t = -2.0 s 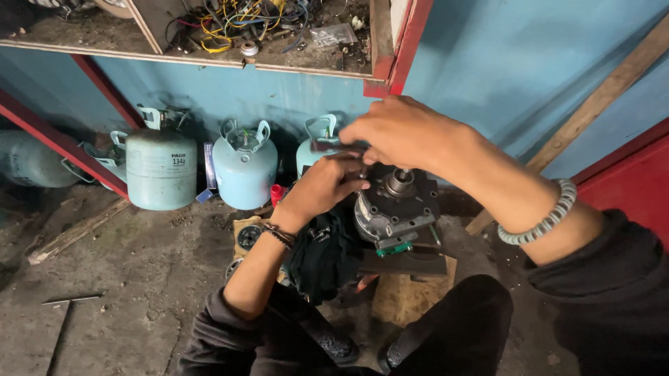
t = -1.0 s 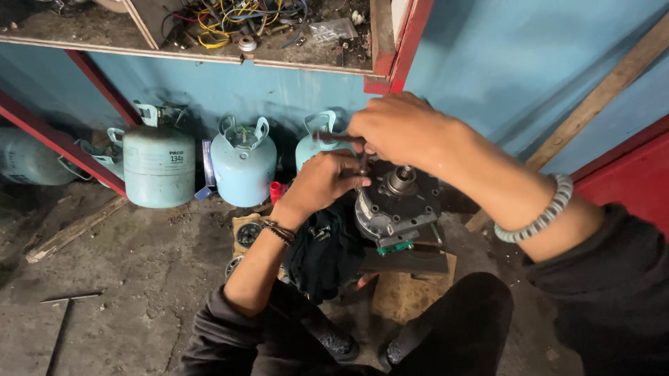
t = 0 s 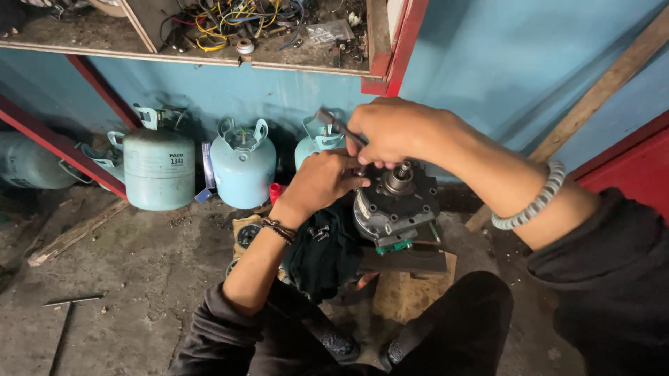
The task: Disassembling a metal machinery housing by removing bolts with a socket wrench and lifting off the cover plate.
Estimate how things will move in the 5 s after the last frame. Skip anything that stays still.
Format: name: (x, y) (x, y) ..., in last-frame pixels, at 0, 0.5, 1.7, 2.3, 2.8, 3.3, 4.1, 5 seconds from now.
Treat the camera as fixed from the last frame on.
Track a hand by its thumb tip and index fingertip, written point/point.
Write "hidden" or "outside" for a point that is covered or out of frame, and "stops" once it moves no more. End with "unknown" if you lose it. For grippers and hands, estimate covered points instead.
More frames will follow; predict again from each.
Y-shaped metal socket wrench: (361, 141) (370, 149) (358, 139) (363, 150) (425, 125) (457, 148) (378, 118) (379, 136)
left hand: (364, 182)/(358, 176) (361, 181)/(356, 175) (358, 183)/(349, 176) (366, 181)/(360, 159) (336, 202)/(332, 193) (317, 224)/(321, 212) (352, 164)/(366, 150) (371, 166)/(371, 157)
right hand: (364, 162)/(366, 157) (385, 145)/(348, 155) (368, 126)/(337, 125) (382, 152)/(354, 146) (431, 137)/(419, 127) (451, 157)/(449, 150) (381, 127)/(391, 125) (403, 109)/(373, 138)

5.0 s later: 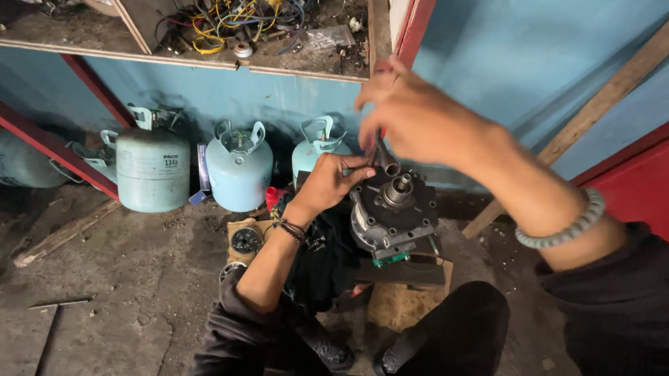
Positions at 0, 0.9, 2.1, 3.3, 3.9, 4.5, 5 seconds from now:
Y-shaped metal socket wrench: (379, 144) (387, 139) (390, 142) (377, 145) (378, 132) stops
right hand: (405, 118)/(373, 146) (367, 118)/(392, 103) (364, 112)/(378, 81) (391, 149)/(378, 153) (388, 139)/(372, 127) (373, 147)/(391, 148) (376, 108)/(364, 86)

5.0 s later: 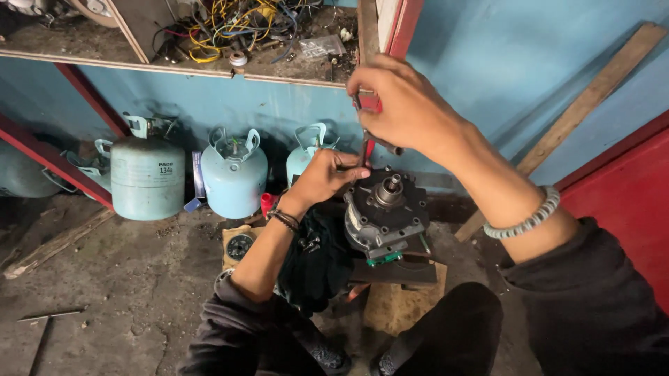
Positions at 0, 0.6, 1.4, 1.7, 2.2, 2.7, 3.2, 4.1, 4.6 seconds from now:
Y-shaped metal socket wrench: (368, 135) (371, 145) (366, 146) (372, 136) (370, 148) (370, 131) (367, 137) (368, 127) (372, 146)
right hand: (368, 115)/(356, 94) (379, 129)/(355, 142) (373, 142)/(362, 149) (362, 115)/(341, 101) (379, 146)/(366, 152) (372, 157)/(375, 137) (381, 118)/(339, 122) (355, 147)/(370, 81) (380, 138)/(359, 155)

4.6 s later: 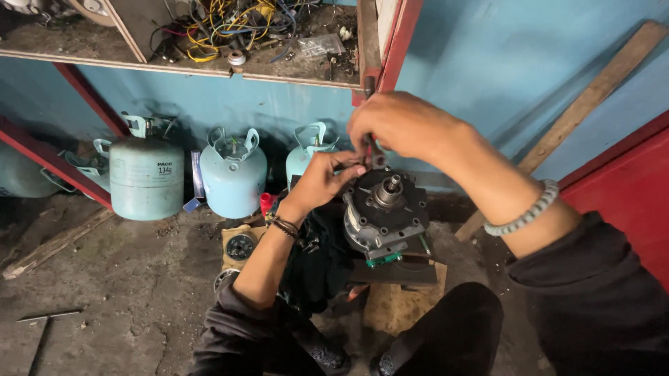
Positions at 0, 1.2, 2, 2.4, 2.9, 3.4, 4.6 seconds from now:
Y-shaped metal socket wrench: (372, 144) (387, 143) (357, 142) (361, 131) (363, 124) (434, 126) (421, 131)
left hand: (365, 172)/(368, 164) (367, 170)/(373, 161) (362, 167)/(356, 174) (365, 168)/(366, 160) (360, 176)/(361, 166) (338, 179)/(343, 172) (299, 229)/(300, 217)
right hand: (381, 136)/(359, 153) (355, 128)/(377, 102) (369, 143)/(360, 150) (392, 91)/(367, 85) (365, 130)/(370, 133) (422, 120)/(421, 116) (420, 143)/(433, 144)

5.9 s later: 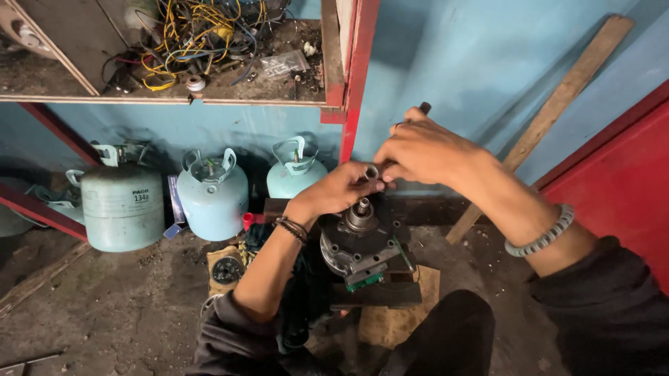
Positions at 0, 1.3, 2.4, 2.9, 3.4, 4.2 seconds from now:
Y-shaped metal socket wrench: (383, 167) (393, 157) (390, 162) (383, 166) (394, 152) (389, 157)
right hand: (388, 179)/(397, 176) (382, 168)/(406, 165) (401, 142)/(362, 148) (396, 174)/(381, 172) (388, 173)/(414, 165) (400, 172)/(388, 156)

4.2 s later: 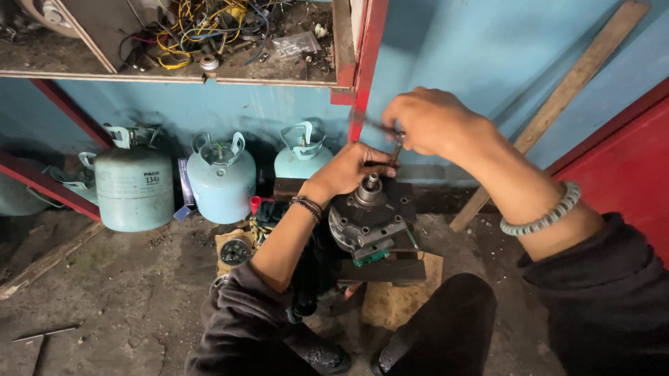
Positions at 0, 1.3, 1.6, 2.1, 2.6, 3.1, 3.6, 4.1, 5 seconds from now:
left hand: (392, 176)/(397, 171) (389, 175)/(391, 174) (394, 175)/(392, 169) (387, 170)/(393, 170) (388, 174)/(394, 170) (387, 173)/(388, 176) (382, 175)/(385, 175) (379, 170)/(390, 170) (387, 176)/(377, 175)
right hand: (408, 149)/(396, 133) (392, 151)/(418, 149) (412, 140)/(394, 139) (388, 129)/(415, 135) (416, 142)/(389, 136) (400, 114)/(417, 87) (414, 146)/(397, 152) (396, 104)/(404, 74) (418, 122)/(389, 114)

